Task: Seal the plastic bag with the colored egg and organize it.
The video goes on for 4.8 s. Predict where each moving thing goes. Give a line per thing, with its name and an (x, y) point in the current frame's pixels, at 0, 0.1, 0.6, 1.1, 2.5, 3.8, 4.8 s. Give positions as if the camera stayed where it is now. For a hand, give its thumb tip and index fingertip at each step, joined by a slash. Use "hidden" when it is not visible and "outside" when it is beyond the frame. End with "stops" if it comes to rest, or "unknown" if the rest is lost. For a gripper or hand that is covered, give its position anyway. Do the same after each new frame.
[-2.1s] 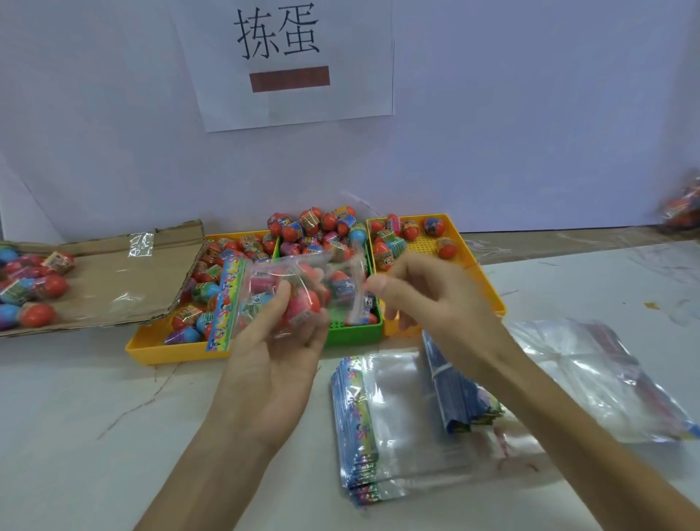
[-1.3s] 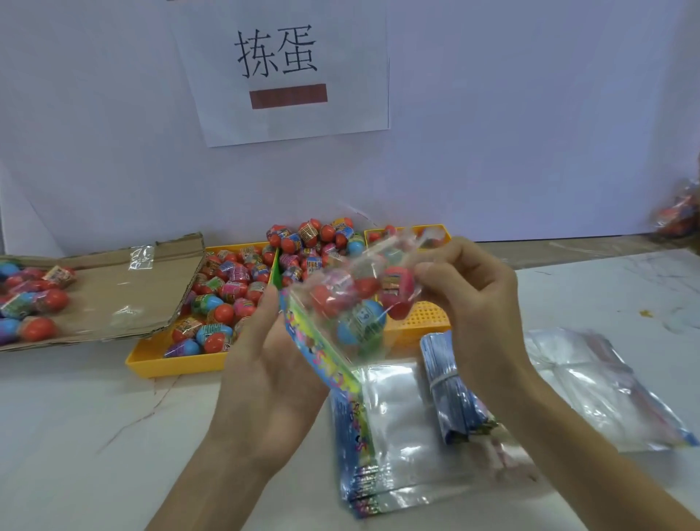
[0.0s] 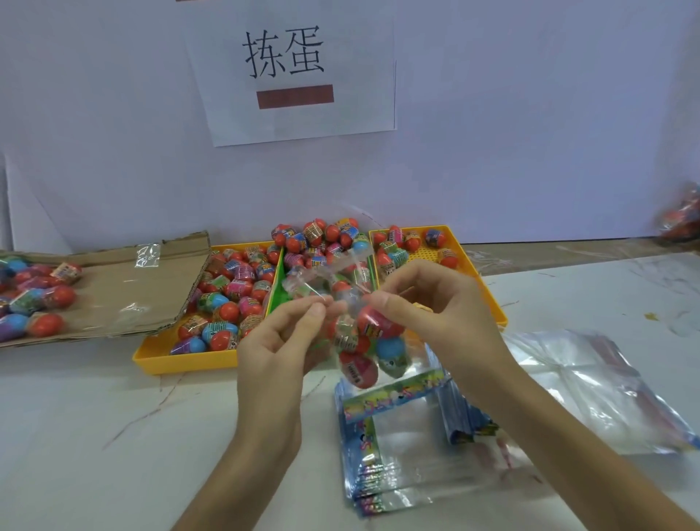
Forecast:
clear plastic bag of four colored eggs: (364, 339) (355, 331) (348, 333) (348, 338) (371, 387) (376, 396) (336, 376)
left hand: (321, 306)/(334, 295) (309, 302)/(328, 292) (301, 298)/(313, 277) (300, 300)/(317, 290) (348, 324)/(372, 309) (356, 326)/(371, 330) (274, 294)/(306, 294)
right hand: (368, 296)/(379, 301) (376, 283)/(383, 287) (348, 336)/(351, 312) (389, 286)/(391, 296) (358, 312)/(360, 303) (384, 301)/(382, 310) (560, 269)/(554, 251)

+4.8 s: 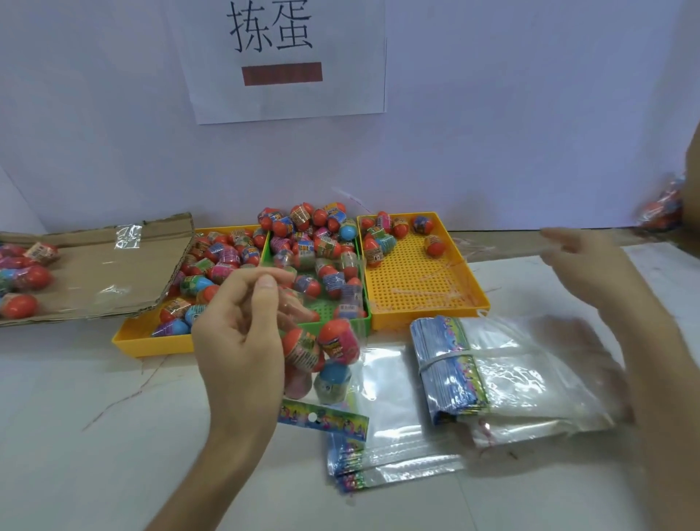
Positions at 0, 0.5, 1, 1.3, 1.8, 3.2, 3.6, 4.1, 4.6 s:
clear plastic bag of four colored eggs: (319, 356) (325, 353) (342, 322) (367, 315) (351, 306) (365, 312) (368, 322) (359, 321) (359, 331)
left hand: (257, 274)/(289, 274) (262, 274)/(293, 272) (275, 257)/(303, 257) (337, 287)/(330, 284) (298, 286)/(307, 280) (322, 290)/(335, 279) (349, 299)/(337, 301) (322, 295)/(319, 292) (330, 292)/(332, 288)
right hand: (543, 255)/(537, 238) (392, 300)/(378, 274) (379, 271)/(372, 274) (393, 258)/(386, 259) (387, 262)/(389, 268) (392, 271)/(383, 269) (387, 270)/(385, 268) (390, 275)/(390, 274) (386, 279)/(369, 270)

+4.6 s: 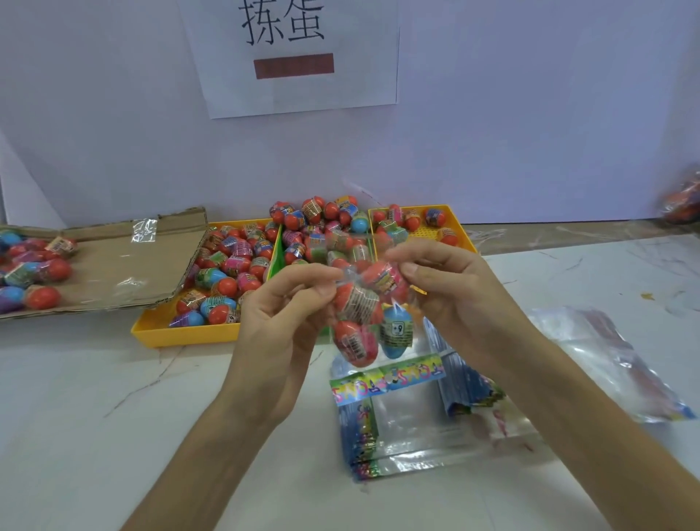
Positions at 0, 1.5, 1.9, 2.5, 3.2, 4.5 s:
clear plastic bag of four colored eggs: (374, 322) (342, 343) (332, 333) (355, 299) (356, 312) (379, 287)
right hand: (401, 270)/(383, 262) (404, 284)/(395, 306) (353, 298)/(364, 291) (388, 286)/(358, 260) (355, 298)/(336, 269) (396, 258)/(395, 239)

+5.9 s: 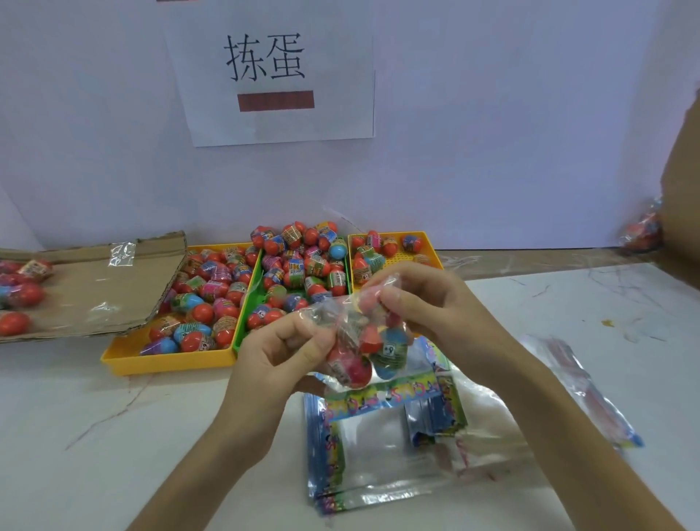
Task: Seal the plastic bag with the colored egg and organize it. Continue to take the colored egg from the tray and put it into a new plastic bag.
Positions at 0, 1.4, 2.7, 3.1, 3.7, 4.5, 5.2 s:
clear plastic bag with colorful header: (374, 436) (374, 436) (317, 344) (322, 335) (330, 321) (323, 323) (337, 347)
left hand: (332, 334)/(329, 352) (347, 359)/(352, 360) (288, 312)/(308, 320) unknown
right hand: (380, 290)/(368, 294) (402, 319)/(400, 326) (366, 372)/(354, 320) (354, 384)/(347, 279) (388, 296)/(386, 303) (394, 313)/(386, 304) (358, 348)/(359, 336)

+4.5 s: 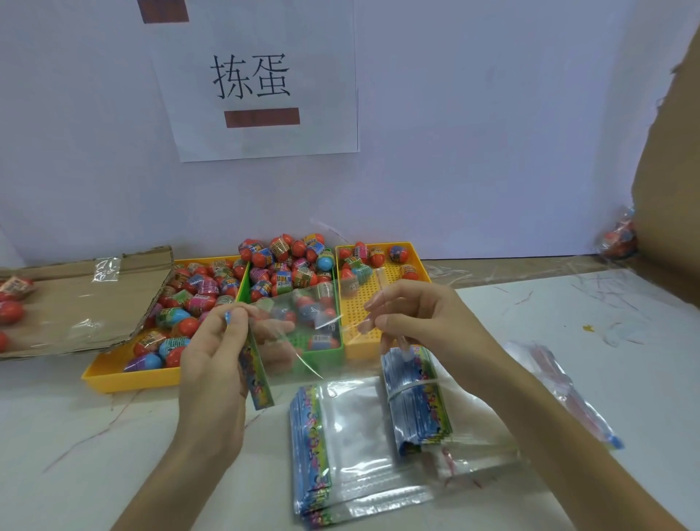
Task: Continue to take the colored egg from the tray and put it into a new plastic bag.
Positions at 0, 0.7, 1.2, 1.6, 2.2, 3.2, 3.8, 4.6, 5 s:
clear plastic bag with colorful header: (306, 334) (322, 358) (330, 401) (321, 387) (305, 389) (295, 378) (307, 391) (303, 394) (304, 399)
red egg with blue wrapper: hidden hidden hidden hidden hidden (341, 281) (327, 345) (311, 350) (320, 384)
red egg with blue wrapper: hidden hidden hidden hidden hidden (358, 269) (343, 322) (328, 341) (329, 329)
left hand: (235, 309)/(263, 311) (336, 368)/(348, 344) (343, 400)/(345, 402) (353, 398)/(359, 374) (334, 399)/(354, 382) (324, 374)/(341, 353) (340, 387)/(360, 353) (337, 386)/(354, 351) (343, 386)/(363, 365)
right hand: (379, 323)/(370, 314) (344, 359)/(345, 347) (355, 353)/(349, 348) (356, 325)/(351, 331) (311, 343)/(303, 330) (362, 265)/(351, 267) (345, 305)/(332, 321) (331, 337)/(320, 331) (333, 318)/(318, 326)

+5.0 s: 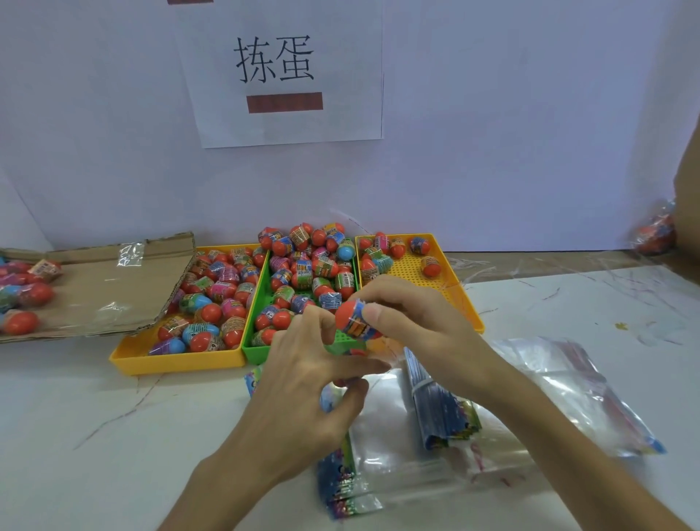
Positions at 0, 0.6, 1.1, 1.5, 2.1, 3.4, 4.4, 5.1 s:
clear plastic bag with colorful header: (330, 389) (325, 389) (319, 377) (323, 377) (319, 339) (329, 374) (343, 341) (341, 319)
red egg with blue wrapper: (346, 374) (342, 380) (327, 383) (328, 385) hidden (325, 352) (325, 353) (323, 335)
red egg with blue wrapper: (357, 319) (347, 331) (336, 338) (337, 340) (353, 335) (350, 377) (353, 362) (356, 339)
left hand: (369, 377)/(389, 356) (364, 376)/(383, 362) (361, 370)/(366, 362) (359, 371)/(366, 370) (341, 338)/(339, 283) (334, 338)/(339, 312) (324, 338)/(328, 328) (327, 333)/(331, 322)
right hand: (361, 308)/(345, 316) (357, 330)/(332, 309) (352, 333)/(337, 327) (346, 332)/(338, 326) (359, 330)/(357, 316) (335, 377)/(329, 313) (339, 345)/(340, 326) (341, 340)/(343, 317)

